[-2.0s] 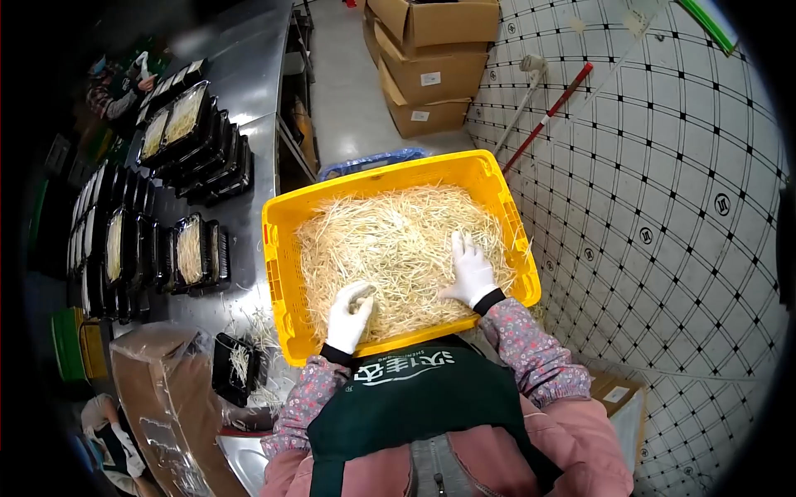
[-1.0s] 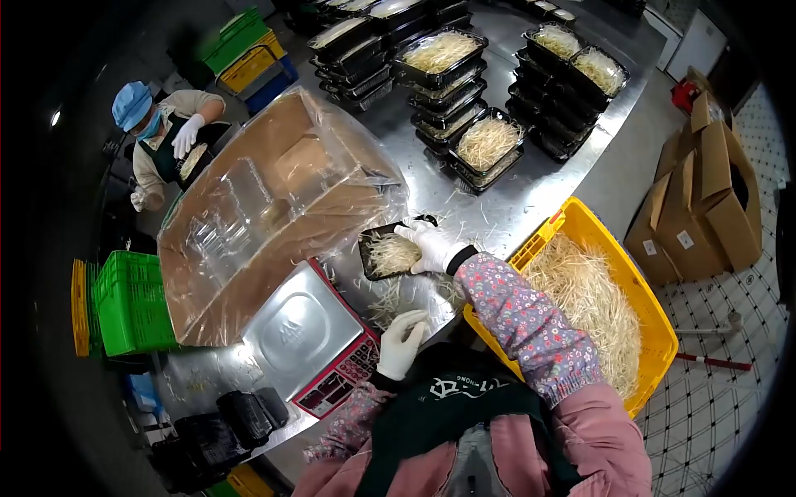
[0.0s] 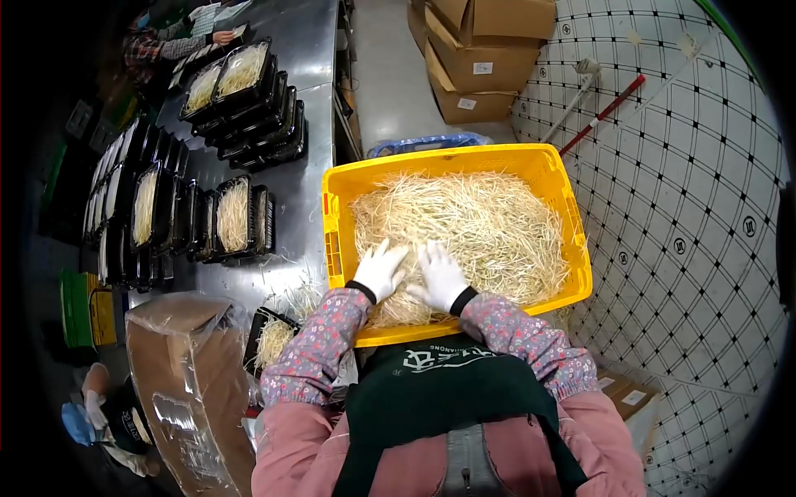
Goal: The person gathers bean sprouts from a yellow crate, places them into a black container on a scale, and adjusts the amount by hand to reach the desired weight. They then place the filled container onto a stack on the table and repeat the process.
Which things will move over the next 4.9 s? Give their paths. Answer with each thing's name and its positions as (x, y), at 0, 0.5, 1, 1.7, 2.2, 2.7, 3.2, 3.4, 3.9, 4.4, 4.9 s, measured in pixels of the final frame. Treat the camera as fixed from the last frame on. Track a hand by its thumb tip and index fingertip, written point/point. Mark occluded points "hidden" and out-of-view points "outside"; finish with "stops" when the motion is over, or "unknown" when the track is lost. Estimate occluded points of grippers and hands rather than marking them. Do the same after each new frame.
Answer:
black plastic tray: (270, 342) (270, 342) (270, 342) (270, 342) (270, 342) (270, 342) (270, 342) (270, 342) (270, 342) (273, 343) (277, 385)
small handful of bean sprouts: (275, 342) (275, 342) (275, 342) (275, 342) (275, 342) (275, 342) (275, 342) (275, 342) (275, 342) (281, 335) (282, 371)
handful of bean sprouts: hidden hidden (424, 252) (425, 263) (427, 238) (445, 255) (447, 231) (437, 245) (404, 270) (415, 280) (425, 266)
left hand: (401, 277)/(404, 251) (409, 268)/(397, 234) (412, 280)/(403, 244) (407, 288)/(401, 267) (420, 321)/(431, 284) (433, 282)/(421, 236) (424, 283)/(433, 260) (411, 298)/(406, 268) (266, 349)/(253, 341) (267, 369)/(264, 372) (269, 414)/(256, 412)
right hand: (412, 290)/(422, 249) (418, 282)/(429, 231) (444, 267)/(428, 228) (451, 261)/(434, 235) (453, 257)/(436, 217) (470, 258)/(460, 233) (460, 245)/(456, 219) (450, 262)/(447, 219) (431, 285)/(422, 236) (442, 286)/(422, 235) (440, 272)/(420, 230)

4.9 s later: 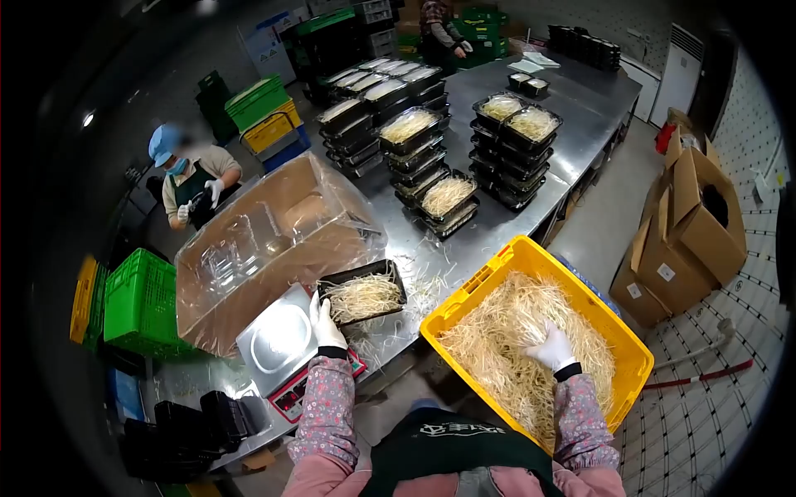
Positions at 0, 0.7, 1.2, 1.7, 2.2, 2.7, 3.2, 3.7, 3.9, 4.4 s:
black plastic tray: (362, 294) (288, 334) (273, 334) stops
black plastic tray: hidden hidden hidden hidden (197, 405) (206, 413) (262, 293) (337, 271) (329, 277) (299, 270)
handful of bean sprouts: (525, 333) (254, 341) (254, 336) (253, 330) (253, 330) (253, 330) (253, 330) (253, 330) (253, 330) (264, 330)
small tuft of bean sprouts: hidden hidden hidden hidden (326, 268) (322, 261) (268, 296) (341, 275) (336, 276) (329, 274)
left hand: (328, 300)/(322, 289) (263, 338)/(264, 325) (271, 335)/(261, 317) (273, 334)/(265, 319) (216, 368)/(199, 363) (217, 425)/(213, 428) (289, 326)/(292, 317) (309, 326)/(302, 308) (244, 336)/(229, 327) (266, 332)/(262, 326)
right hand: (522, 352)/(538, 320) (292, 336)/(270, 316) (283, 347)/(268, 321) (296, 311)/(297, 308) (349, 265)/(345, 253) (344, 255)/(337, 245) (303, 292)/(280, 267) (371, 262)/(369, 241) (347, 274)/(352, 237) (278, 339)/(276, 317)

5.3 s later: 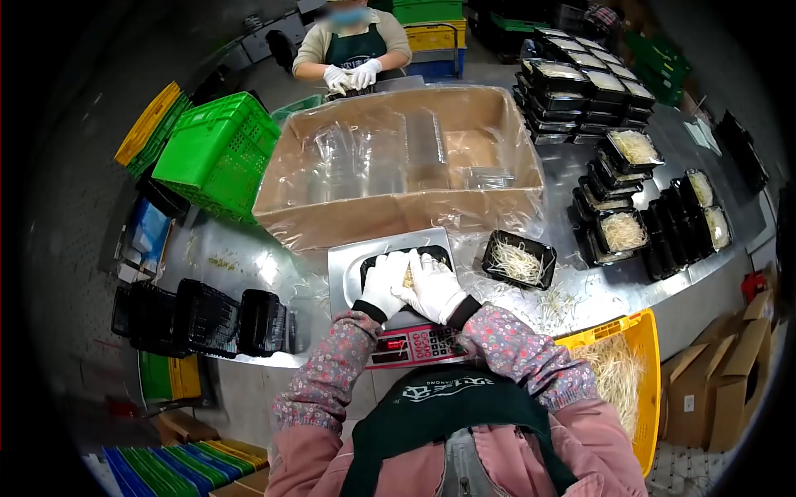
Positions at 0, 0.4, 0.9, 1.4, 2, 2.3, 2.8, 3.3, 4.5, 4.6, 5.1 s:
black plastic tray: (407, 275) (345, 303) (360, 286) (407, 259) (410, 261) (399, 266) (405, 266) (405, 266) (405, 266) (411, 268) (638, 223)
clear plastic lid: hidden hidden (487, 177) (475, 174) (472, 147) (396, 257) (405, 263) (404, 263) (405, 265) (412, 265) (639, 219)
handful of bean sprouts: (408, 276) (356, 301) (373, 282) (421, 256) (414, 260) (399, 266) (405, 266) (405, 266) (405, 267) (411, 268) (639, 221)
left hand: (411, 283)/(411, 257) (363, 316)/(346, 283) (379, 299)/(360, 265) (421, 258)/(415, 243) (394, 257)/(382, 236) (347, 273)/(338, 254) (364, 254)/(366, 251) (366, 260)/(364, 256) (398, 285)/(411, 292) (396, 285)/(409, 296) (410, 284)/(420, 290)
right hand: (395, 292)/(416, 253) (394, 244)/(396, 221) (465, 254)/(477, 243) (472, 172)/(483, 161) (501, 131)/(495, 120) (450, 246)/(440, 206) (430, 232)/(434, 230) (430, 233)/(438, 237) (393, 245)/(401, 235) (424, 250)/(426, 248) (638, 235)/(637, 239)

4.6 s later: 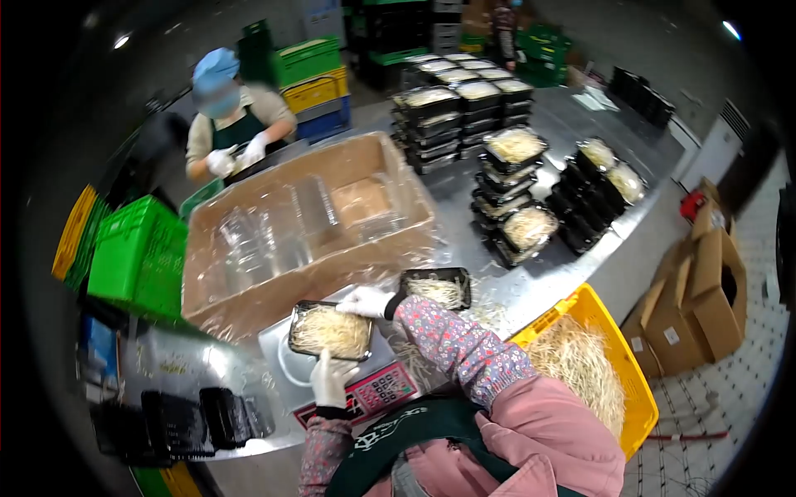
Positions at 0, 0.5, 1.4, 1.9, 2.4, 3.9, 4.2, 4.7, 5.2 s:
black plastic tray: (331, 332) (539, 213) stops
clear plastic lid: (331, 329) (539, 210) stops
handful of bean sprouts: (331, 332) (539, 211) stops
handful of bean sprouts: hidden hidden hidden hidden hidden hidden hidden (627, 396) (583, 387)
left hand: (323, 351)/(339, 357) (334, 348)/(345, 350) (464, 355)/(468, 347) (546, 367)/(544, 358) (576, 365)/(585, 344) (531, 395)/(573, 370) (543, 393)/(584, 368) (551, 379)/(565, 379) (548, 383)/(562, 369)
right hand: (338, 312)/(340, 309) (543, 224)/(544, 229) (609, 403)/(632, 401) (580, 364)/(601, 349) (612, 379)/(615, 369) (580, 413)/(615, 387) (564, 416)/(596, 380) (622, 407)/(627, 400) (586, 386)/(616, 372)

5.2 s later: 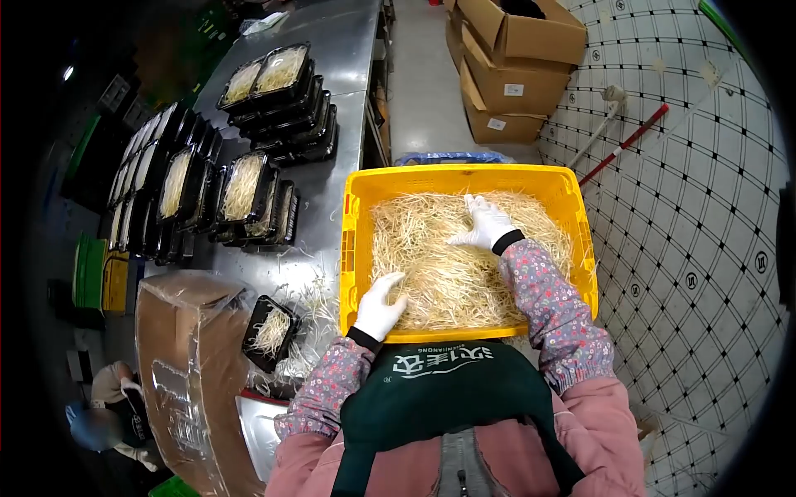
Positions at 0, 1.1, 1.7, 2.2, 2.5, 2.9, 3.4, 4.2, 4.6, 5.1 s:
black plastic tray: (270, 333) (268, 332) (264, 363) (255, 484) (252, 492) outside stops
black plastic tray: hidden hidden hidden hidden hidden hidden outside outside (227, 493) (261, 350)
handful of bean sprouts: (450, 252) (447, 243) (337, 281) (269, 443) (270, 435) stops
small tuft of bean sprouts: hidden hidden hidden hidden hidden hidden (226, 416) (226, 389) (231, 484) (272, 346)
left hand: (405, 298)/(401, 273) (255, 359)/(258, 357) (259, 354)/(233, 350) (260, 467)/(247, 465) (266, 463)/(242, 460) (265, 461)/(244, 456) (263, 465)/(244, 461) outside (270, 476)/(259, 466) (247, 482)/(229, 478)
right hand: (450, 249)/(469, 200) (467, 257)/(467, 224) (352, 293)/(343, 280) (263, 456)/(250, 457) (278, 464)/(256, 457) (265, 429)/(254, 424) (231, 400)/(225, 392) (226, 367)/(224, 366) (226, 449)/(202, 454) (272, 313)/(256, 300)

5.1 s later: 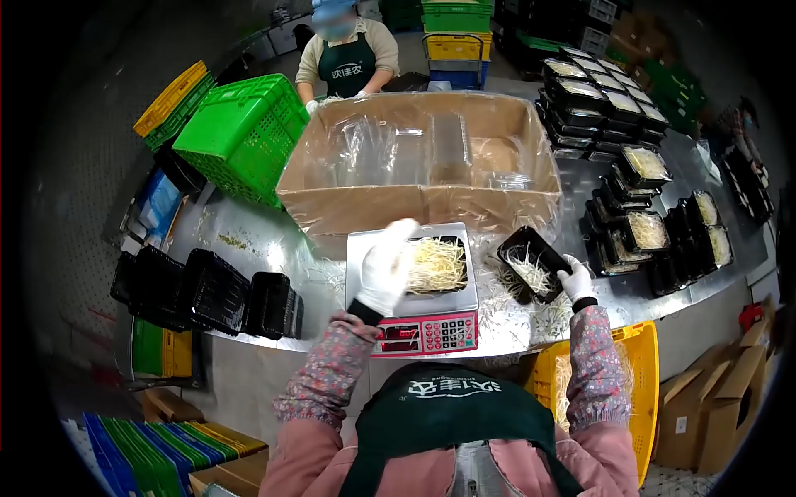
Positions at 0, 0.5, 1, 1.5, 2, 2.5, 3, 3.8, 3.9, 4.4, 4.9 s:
clear plastic lid: hidden hidden hidden hidden hidden hidden (512, 180) (495, 178) (497, 174) (420, 252) (423, 257)
left hand: (411, 253)/(408, 227) (424, 275)/(421, 244) (429, 282)/(418, 240) (414, 289)/(409, 235) (410, 284)/(405, 234) (442, 275)/(433, 238) (444, 270)/(435, 240) (409, 250)/(403, 220) (390, 240)/(387, 216) (378, 247)/(376, 230) (385, 241)/(385, 242)
right hand: (560, 272)/(567, 253) (442, 285)/(433, 234) (493, 251)/(491, 251) (461, 269)/(464, 233) (528, 251)/(529, 244) (457, 273)/(459, 232) (422, 253)/(443, 232) (488, 171)/(492, 170) (496, 164)/(497, 161) (467, 235)/(469, 195) (457, 233)/(461, 232)

